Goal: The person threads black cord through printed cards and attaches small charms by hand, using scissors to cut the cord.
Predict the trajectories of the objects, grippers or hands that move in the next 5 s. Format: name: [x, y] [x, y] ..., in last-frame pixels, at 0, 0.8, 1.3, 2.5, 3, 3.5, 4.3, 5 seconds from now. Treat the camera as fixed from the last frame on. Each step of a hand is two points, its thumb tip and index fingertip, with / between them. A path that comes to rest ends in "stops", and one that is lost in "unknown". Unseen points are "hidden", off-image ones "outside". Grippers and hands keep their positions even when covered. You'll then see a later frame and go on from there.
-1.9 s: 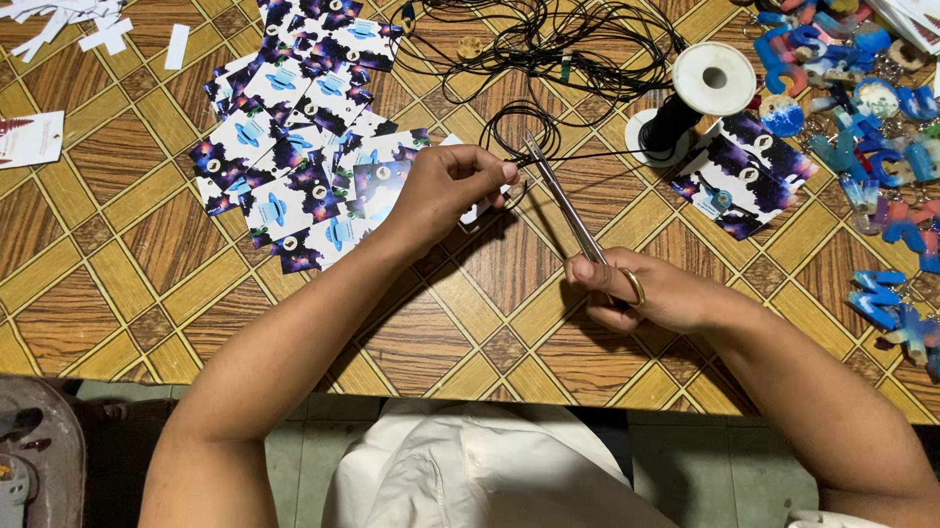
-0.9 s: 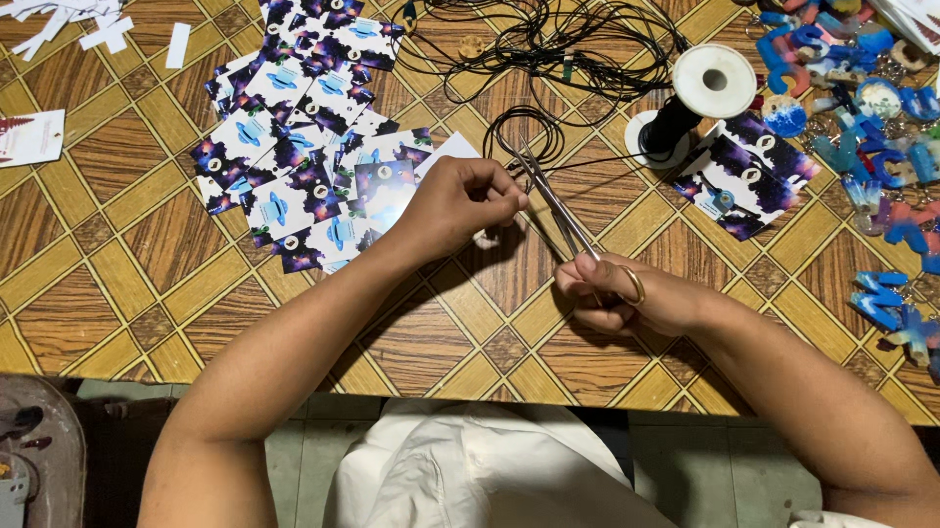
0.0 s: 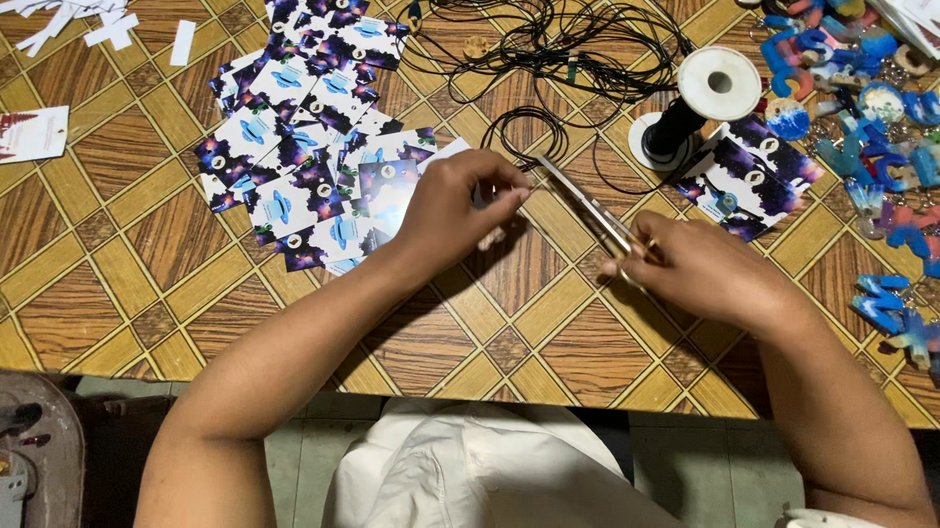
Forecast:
metal scissors with gold handles: [599, 220] [640, 231] [635, 236] hidden hidden hidden [587, 275] [587, 275]
galaxy-printed card with white back: [467, 176] [481, 188] [474, 168] [495, 163] [497, 159] [513, 144] [495, 153] [500, 174]
black cord necklace loop: [524, 141] [524, 142] [525, 140] [507, 235] [500, 230] [512, 232] [496, 195] [499, 195]
left hand: [523, 196]/[525, 191] [460, 206]/[487, 190] [464, 208]/[478, 193] [494, 161]/[474, 142] [494, 168]/[475, 140] [496, 193]/[453, 112] [482, 189]/[506, 184] [475, 165]/[499, 186]
right hand: [608, 267]/[634, 265] [673, 294]/[700, 274] [676, 292]/[689, 268] [513, 156]/[515, 148] [517, 172]/[531, 145] [529, 165]/[542, 156] [492, 187]/[489, 173] [518, 173]/[533, 161]

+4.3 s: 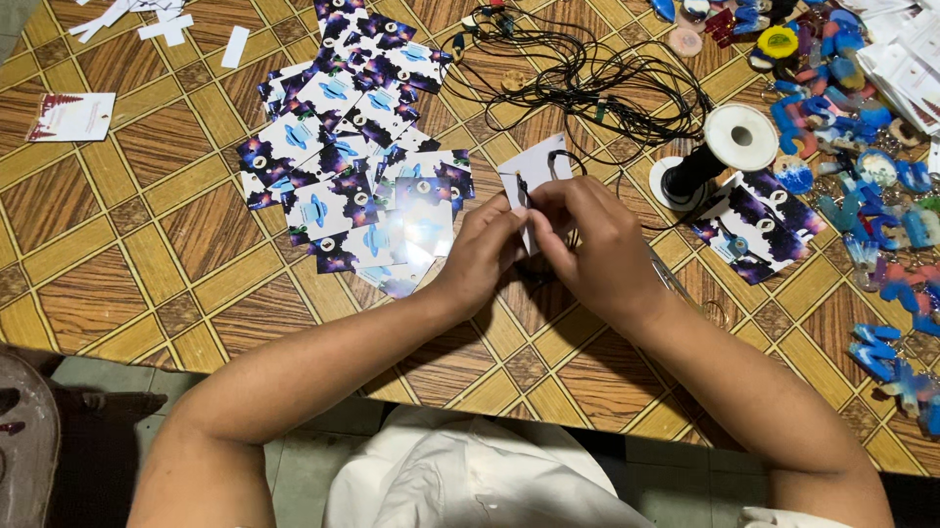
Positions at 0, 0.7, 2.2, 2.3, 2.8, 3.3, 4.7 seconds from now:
galaxy-printed card with white back: [538, 182] [545, 201] [430, 87] [429, 88] [487, 135] [504, 156] [549, 256]
black cord necklace loop: [535, 220] [542, 220] [533, 164] [539, 162] [612, 125] [620, 83] [592, 154]
left hand: [519, 214]/[541, 211] [524, 191]/[543, 212] [433, 95]/[437, 109] [430, 95]/[421, 136] [486, 138]/[493, 144] [505, 162]/[508, 159] [574, 157]/[569, 190]
right hand: [534, 213]/[534, 200] [561, 202]/[576, 192] [603, 258]/[626, 230] [602, 254]/[623, 232] [797, 178]/[764, 150] [807, 30]/[852, 37] [590, 111]/[575, 96]

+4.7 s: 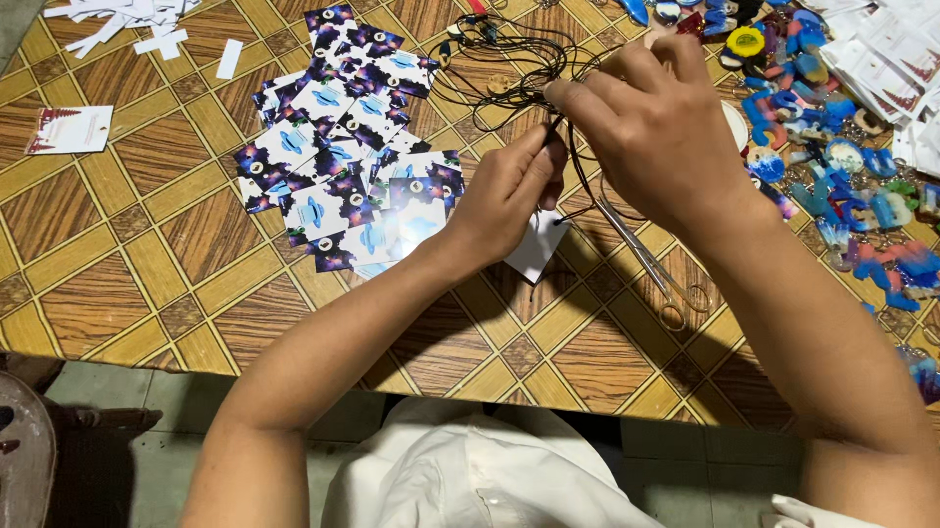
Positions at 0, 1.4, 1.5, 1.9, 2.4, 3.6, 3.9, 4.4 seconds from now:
galaxy-printed card with white back: [538, 242] [534, 244] [535, 244] [536, 247] [534, 249] [529, 261] stops
black cord necklace loop: [573, 144] [583, 158] [587, 162] [582, 152] [583, 153] [581, 183] [575, 187] [567, 188]
left hand: [557, 146]/[553, 179] [572, 163]/[569, 159] [570, 166]/[566, 165] [564, 166]/[562, 158] [554, 157]/[582, 162] [563, 185]/[567, 160] [562, 197]/[563, 183] [556, 194]/[557, 188]
right hand: [569, 103]/[554, 90] [581, 180]/[589, 157] [570, 179]/[606, 179] [571, 162]/[571, 169] [591, 151]/[582, 173] [573, 194]/[566, 189] [574, 204]/[573, 186] [581, 201]/[581, 194]

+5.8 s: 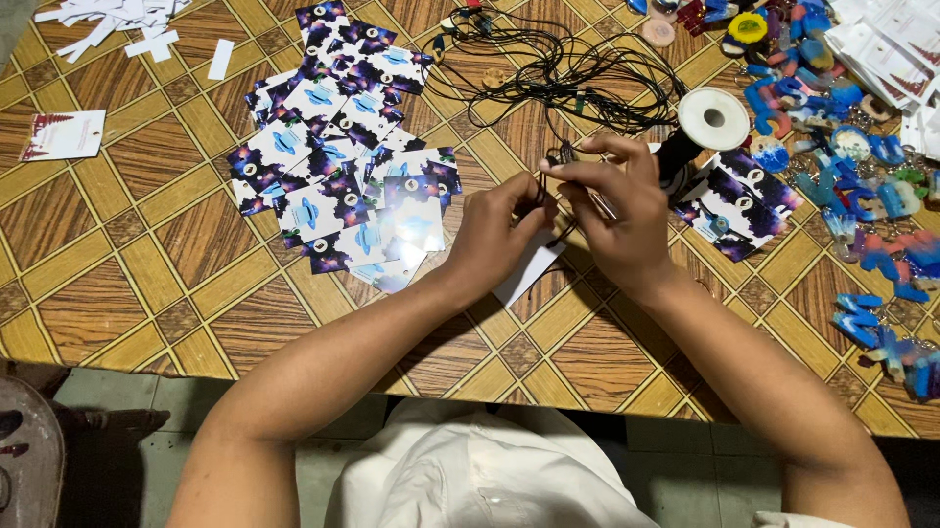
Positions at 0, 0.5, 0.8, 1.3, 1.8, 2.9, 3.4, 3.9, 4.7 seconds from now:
galaxy-printed card with white back: [529, 267] [532, 270] [529, 272] [520, 275] [512, 269] [517, 261] [539, 251] [540, 229] [539, 235]
black cord necklace loop: [558, 170] [543, 176] [558, 203] [552, 214] [558, 214] [557, 204] [571, 185] [584, 184] [580, 197]
left hand: [550, 210]/[548, 208] [537, 227]/[542, 224] [541, 218]/[540, 224] [552, 232]/[555, 203] [552, 220]/[544, 213] [552, 222]/[550, 200] [555, 230]/[549, 218] [550, 192]/[541, 196] [536, 178]/[543, 203]
right hand: [565, 182]/[559, 174] [543, 195]/[530, 192] [582, 215]/[552, 194] [566, 217]/[553, 199] [561, 231]/[558, 201] [571, 222]/[566, 196] [589, 195]/[586, 165] [588, 190]/[590, 171] [597, 187]/[584, 186]

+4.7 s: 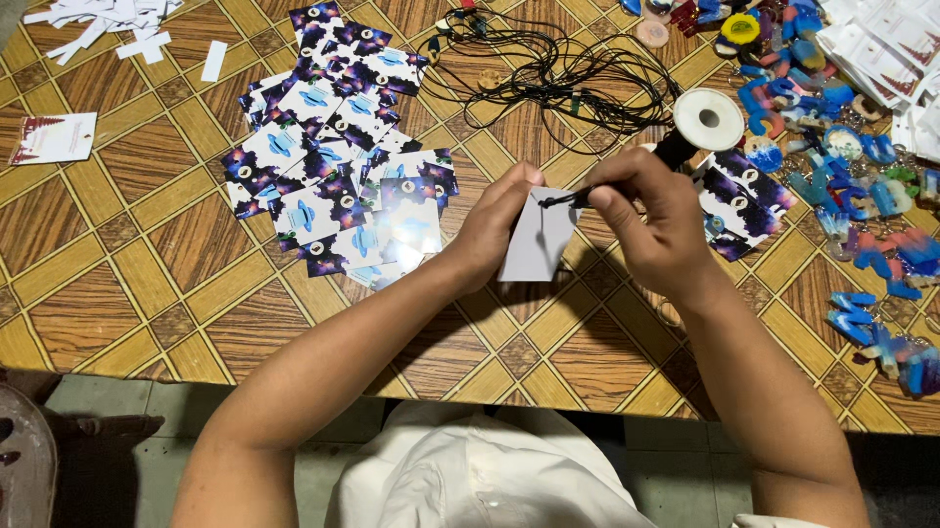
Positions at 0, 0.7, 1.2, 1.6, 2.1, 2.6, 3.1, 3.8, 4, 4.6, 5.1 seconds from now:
galaxy-printed card with white back: [538, 235] [559, 206] [542, 211] [533, 226] [546, 235] [549, 226] [552, 223] [537, 219] [527, 192] [524, 165] [544, 177]
black cord necklace loop: [579, 197] [586, 194] [588, 193] [585, 194] [589, 193] [581, 190] [580, 192] [557, 168] [555, 186] [531, 217] [573, 212]
small dark blue pendant charm: hidden [525, 159] [522, 157] [557, 176] hidden hidden hidden hidden hidden [506, 139] [522, 166]
left hand: [534, 178]/[541, 203] [532, 176]/[521, 153] [532, 179]/[519, 155] [539, 184]/[526, 153] [550, 214]/[549, 185] [548, 198]/[543, 191] [540, 192]/[546, 193] [532, 198]/[521, 181] [522, 188]/[515, 164] [515, 183]/[505, 202] [533, 198]/[514, 218]
right hand: [596, 187]/[582, 185] [589, 204]/[584, 200] [592, 212]/[592, 212] [599, 207]/[598, 208] [578, 182]/[582, 183] [585, 186]/[581, 178] [587, 204]/[573, 168] [567, 173]/[559, 165] [572, 197]/[556, 183] [542, 199]/[541, 207] [567, 180]/[566, 145]

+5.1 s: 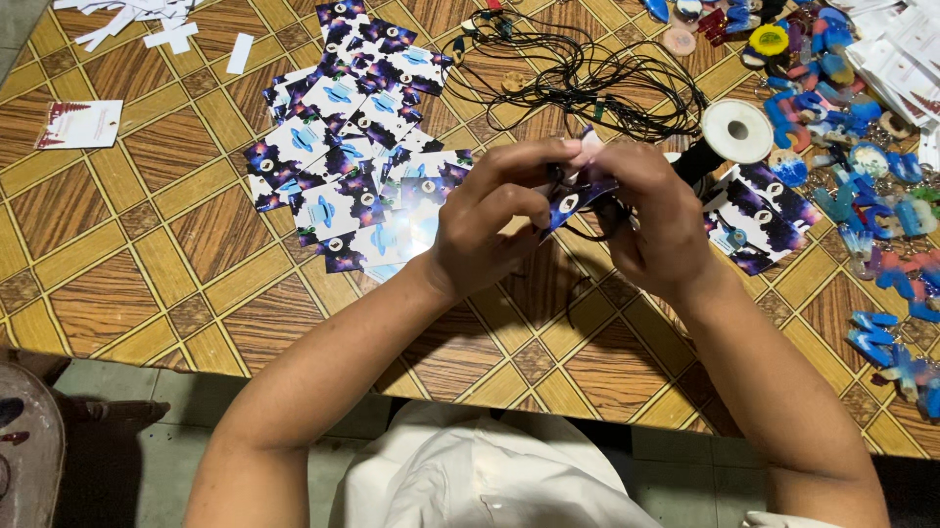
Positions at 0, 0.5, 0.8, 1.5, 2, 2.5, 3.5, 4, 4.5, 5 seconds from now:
galaxy-printed card with white back: [576, 183] [579, 161] [585, 154] [579, 153] [577, 154] [575, 158] [563, 178] [520, 214] [548, 204] [549, 229]
black cord necklace loop: [602, 220] [609, 212] [612, 208] [610, 205] [603, 198] [608, 201] [597, 178] [583, 195] [588, 203] [599, 196]
small dark blue pendant charm: [555, 172] hidden hidden hidden [538, 156] [561, 155] [518, 148] [541, 147] [569, 158] [557, 166]
left hand: [564, 204]/[544, 223] [549, 150]/[542, 150] [562, 178]/[556, 148] [558, 168]/[533, 155] [554, 177]/[541, 152] [557, 175]/[538, 149] [541, 165]/[510, 127] [534, 153]/[515, 124] [559, 192]/[540, 147] [552, 180]/[551, 134]
right hand: [597, 188]/[600, 152] [607, 179]/[587, 165] [614, 171]/[595, 160] [614, 172]/[598, 157] [610, 173]/[588, 157] [608, 175]/[589, 161] [617, 189]/[586, 138] [567, 230]/[567, 156] [592, 155]/[577, 155] [563, 187]/[572, 169]

